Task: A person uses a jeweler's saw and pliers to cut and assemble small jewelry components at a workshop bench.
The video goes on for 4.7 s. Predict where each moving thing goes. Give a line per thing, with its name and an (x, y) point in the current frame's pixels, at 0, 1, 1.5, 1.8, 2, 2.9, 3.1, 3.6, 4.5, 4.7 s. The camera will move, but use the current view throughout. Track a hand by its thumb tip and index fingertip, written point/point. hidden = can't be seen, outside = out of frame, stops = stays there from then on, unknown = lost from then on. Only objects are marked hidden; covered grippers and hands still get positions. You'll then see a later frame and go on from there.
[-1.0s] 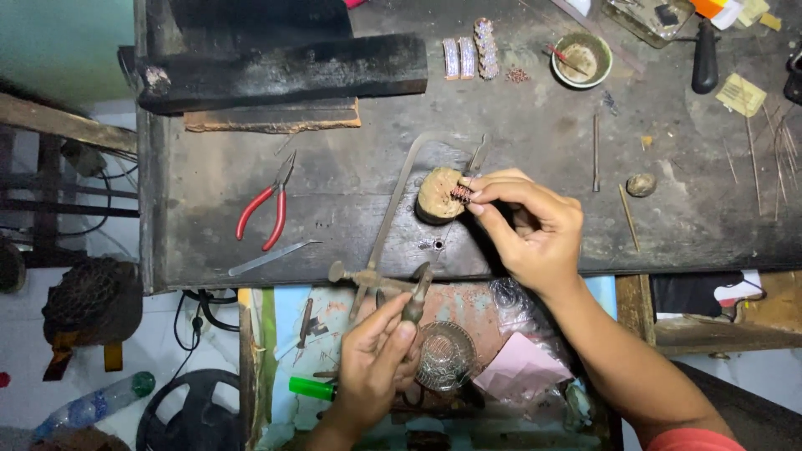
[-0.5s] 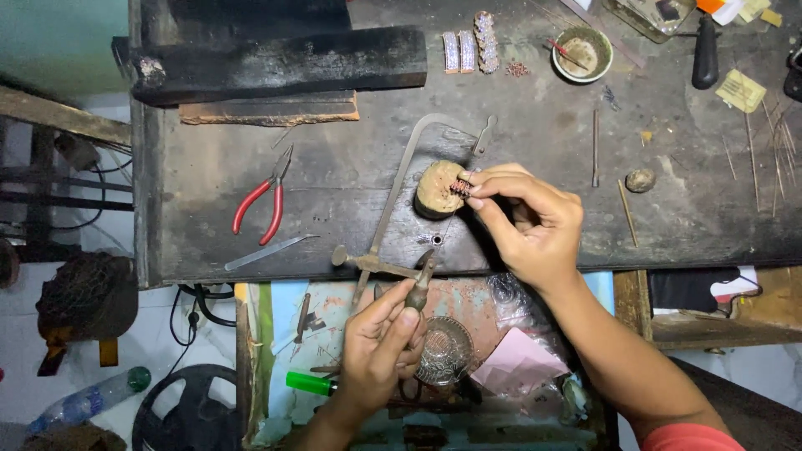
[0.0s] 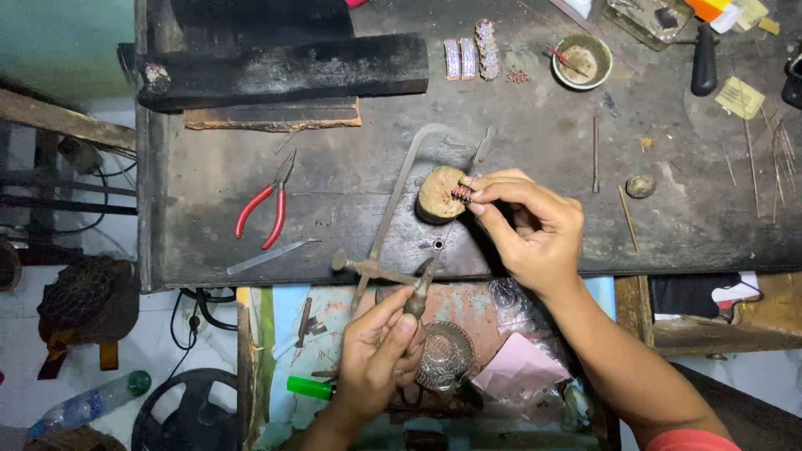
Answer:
left hand: (411, 322)/(421, 282) (411, 326)/(419, 286) (413, 326)/(423, 290) (411, 327)/(422, 291) (412, 324)/(418, 284) (416, 325)/(422, 289) (414, 326)/(422, 289) (411, 327)/(419, 288) (413, 326)/(422, 292) (410, 330)/(425, 304)

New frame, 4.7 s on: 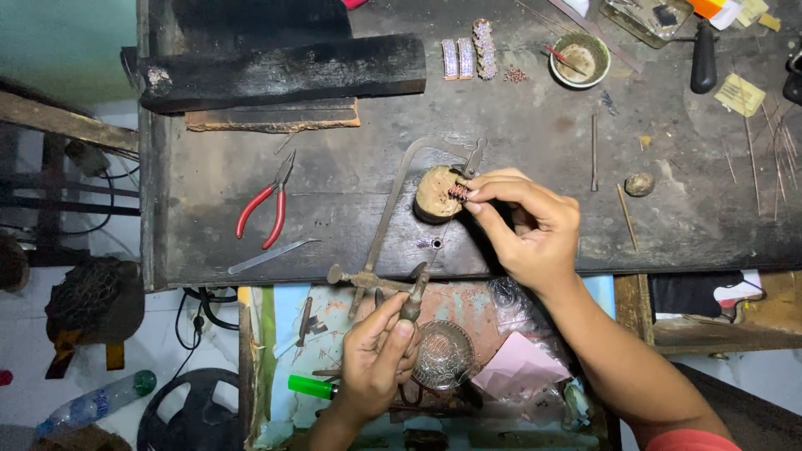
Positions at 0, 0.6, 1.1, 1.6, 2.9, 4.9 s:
jeweler's saw: (382, 231) (362, 228) (366, 226) (363, 225) (363, 225) (434, 382)
small copper jewelry piece: (459, 192) (499, 203) (513, 245) (517, 255) (510, 258) (477, 184)
left hand: (407, 329)/(422, 303) (392, 325)/(394, 287) (396, 323)/(396, 284) (396, 323)/(395, 282) (397, 323)/(396, 281) (333, 423)/(347, 382)
right hand: (467, 199)/(472, 201) (497, 219)/(526, 209) (502, 259)/(546, 246) (499, 276)/(554, 250) (526, 270)/(526, 246) (486, 190)/(485, 177)

